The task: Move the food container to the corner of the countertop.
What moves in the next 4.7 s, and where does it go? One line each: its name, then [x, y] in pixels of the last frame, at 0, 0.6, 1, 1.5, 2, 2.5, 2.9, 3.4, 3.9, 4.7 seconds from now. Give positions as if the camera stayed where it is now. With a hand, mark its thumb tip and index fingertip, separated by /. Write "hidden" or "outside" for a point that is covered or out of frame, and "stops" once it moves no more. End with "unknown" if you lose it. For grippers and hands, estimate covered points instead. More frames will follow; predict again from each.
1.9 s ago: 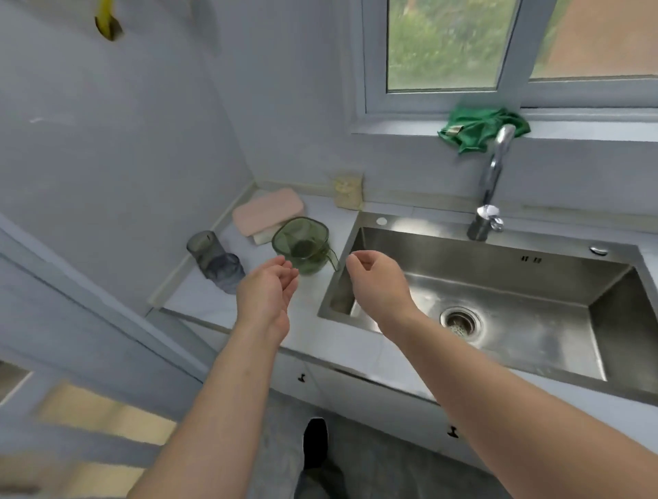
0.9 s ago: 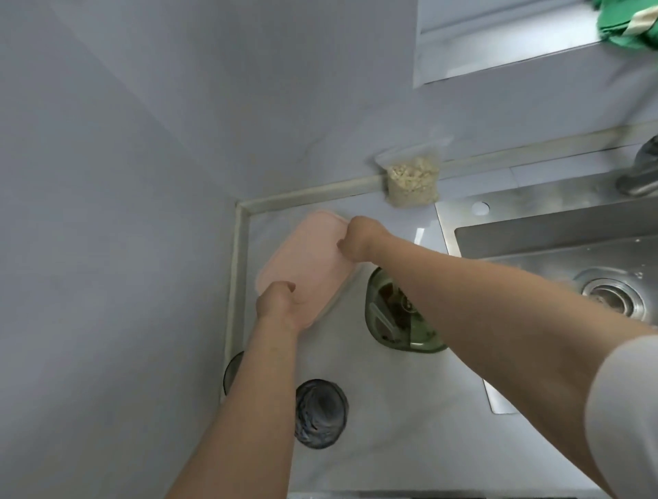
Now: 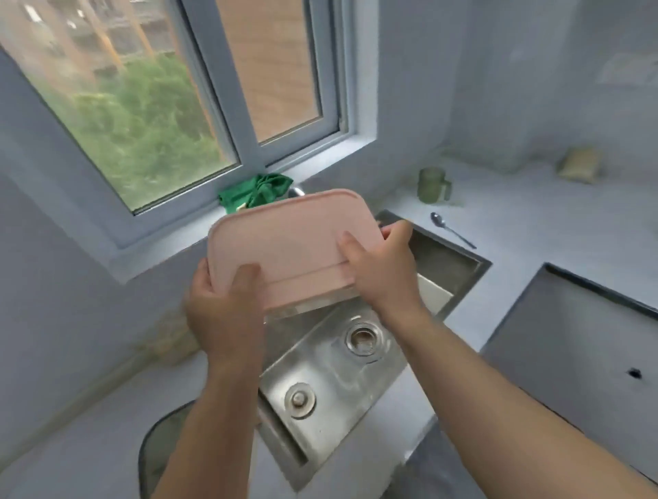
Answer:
left hand: [252, 263]/[245, 258] outside unknown

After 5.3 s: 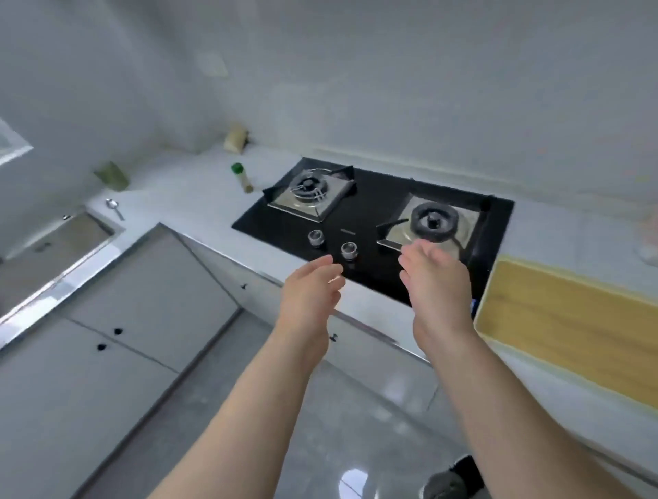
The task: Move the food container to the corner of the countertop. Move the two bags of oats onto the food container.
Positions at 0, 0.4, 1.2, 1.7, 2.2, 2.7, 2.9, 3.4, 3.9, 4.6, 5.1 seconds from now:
smaller clear bag of oats: hidden outside outside outside outside outside outside outside [39, 224] [161, 159] [177, 171]
left hand: [342, 272]/[340, 259] outside outside outside outside outside outside outside outside [130, 141]/[133, 143] [152, 151]/[153, 153]
right hand: [406, 252]/[400, 247] outside outside outside outside outside outside outside [63, 178]/[78, 172] [208, 142]/[221, 147] [206, 138]/[222, 141]

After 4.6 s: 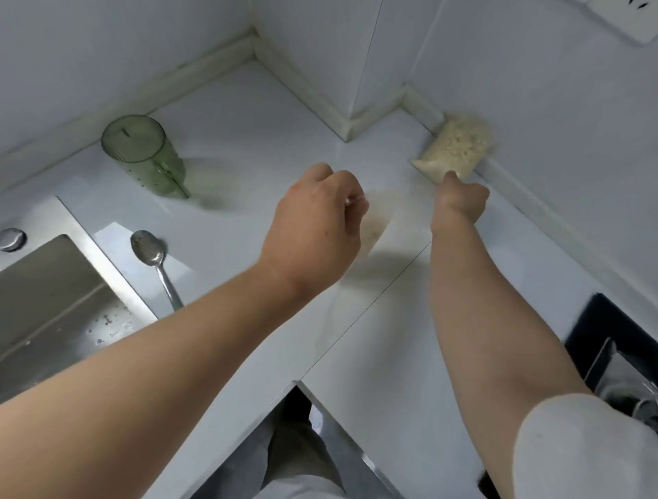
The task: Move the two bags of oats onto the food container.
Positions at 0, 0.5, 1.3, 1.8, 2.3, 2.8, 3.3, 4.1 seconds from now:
smaller clear bag of oats: [370, 224] [370, 228] [343, 227] [340, 223] [378, 271] hidden hidden hidden
fuller clear bag of oats: [453, 149] [452, 154] [462, 187] [465, 218] [573, 389] hidden hidden hidden
left hand: [354, 199]/[357, 206] [364, 205]/[365, 210] [371, 254]/[344, 208] [363, 251]/[352, 231] [421, 374]/[410, 287] unknown
right hand: [451, 175]/[463, 188] [437, 147]/[455, 159] [460, 181]/[461, 176] [468, 208]/[472, 203] [553, 438]/[606, 380] unknown

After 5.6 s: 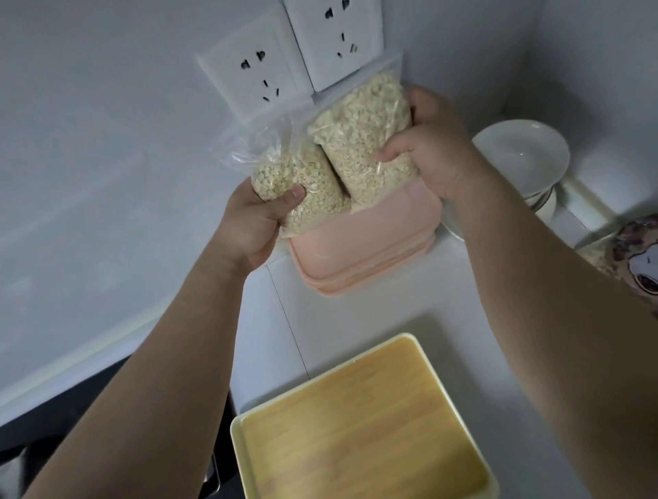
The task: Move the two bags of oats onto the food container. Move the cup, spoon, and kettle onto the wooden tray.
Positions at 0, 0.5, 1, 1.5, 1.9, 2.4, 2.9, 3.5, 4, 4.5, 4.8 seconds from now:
wooden tray with cream rim: [360, 432] [360, 432] [360, 432] [360, 432] [360, 432] [349, 461] outside outside hidden hidden hidden
left hand: [301, 197]/[302, 176] [324, 217]/[293, 202] [312, 209]/[279, 196] [272, 422]/[247, 395] outside/[290, 480] outside outside outside unknown
right hand: [379, 166]/[371, 113] [371, 176]/[390, 117] [369, 162]/[392, 107] [366, 392]/[348, 383] [351, 496]/[335, 474] outside outside outside unknown

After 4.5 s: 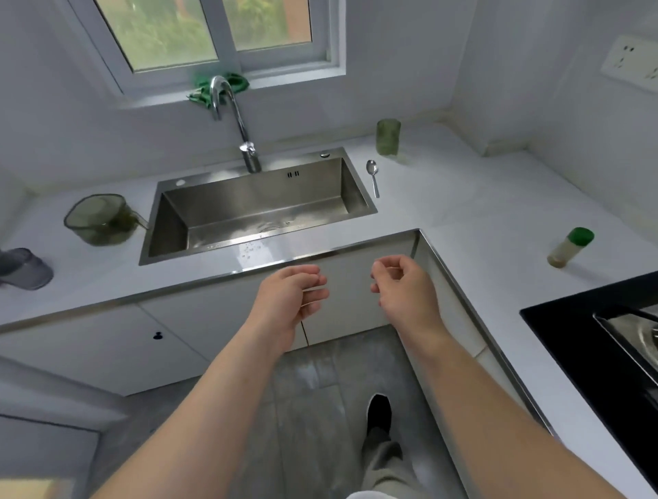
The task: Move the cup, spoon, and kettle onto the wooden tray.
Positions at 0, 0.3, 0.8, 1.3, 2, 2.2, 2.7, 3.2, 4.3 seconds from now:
metal spoon: [373, 177] [373, 177] [373, 177] [373, 177] [364, 158] [323, 144] [232, 179] [101, 180] [136, 154]
blue-gray glass cup: [26, 270] [26, 270] [26, 270] [26, 270] [26, 270] [26, 270] [26, 270] [18, 262] [145, 193]
left hand: [313, 281]/[320, 271] [325, 201]/[329, 194] [328, 146]/[330, 142] [331, 143]/[333, 140] [321, 144]/[322, 141] [293, 146]/[295, 141] [177, 178]/[176, 177] [41, 233]/outside [138, 193]/[127, 164]
right hand: [378, 261]/[374, 266] [383, 190]/[380, 195] [382, 165]/[378, 169] [382, 164]/[376, 167] [365, 159]/[365, 163] [326, 142]/[326, 148] [243, 182]/[237, 182] [110, 180]/[109, 191] [143, 160]/[141, 164]

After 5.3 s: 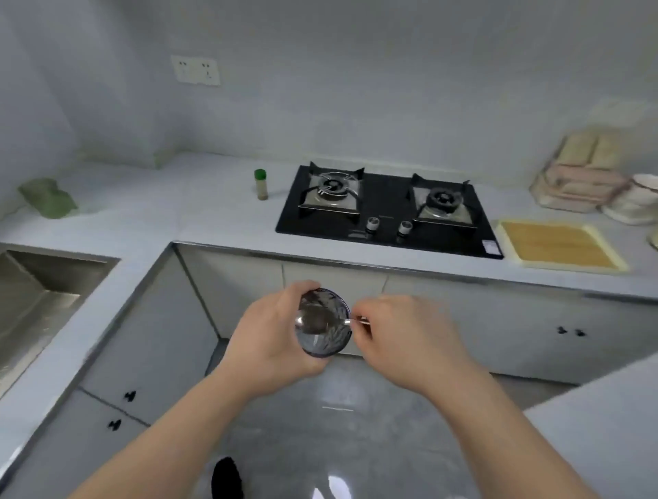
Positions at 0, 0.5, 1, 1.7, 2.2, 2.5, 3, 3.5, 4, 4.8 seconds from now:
metal spoon: [334, 321] [537, 327] [596, 241] [561, 237] [541, 241] [540, 243] [540, 243] hidden hidden hidden
blue-gray glass cup: [322, 322] [553, 316] [599, 228] [566, 226] [547, 233] [545, 234] [545, 234] hidden hidden hidden
left hand: [333, 357]/[320, 287] [562, 347]/[563, 289] [608, 249]/[601, 211] [577, 239]/[561, 211] [560, 247]/[540, 220] [555, 242]/[536, 207] [452, 197]/[441, 174] [287, 246]/[279, 227] [89, 380]/[50, 370] outside
right hand: [352, 314]/[357, 318] [586, 324]/[579, 327] [634, 223]/[633, 224] [589, 220]/[582, 228] [567, 227]/[568, 232] [596, 223]/[581, 223] [490, 171]/[473, 165] [327, 213]/[320, 222] [135, 288]/[131, 306] outside

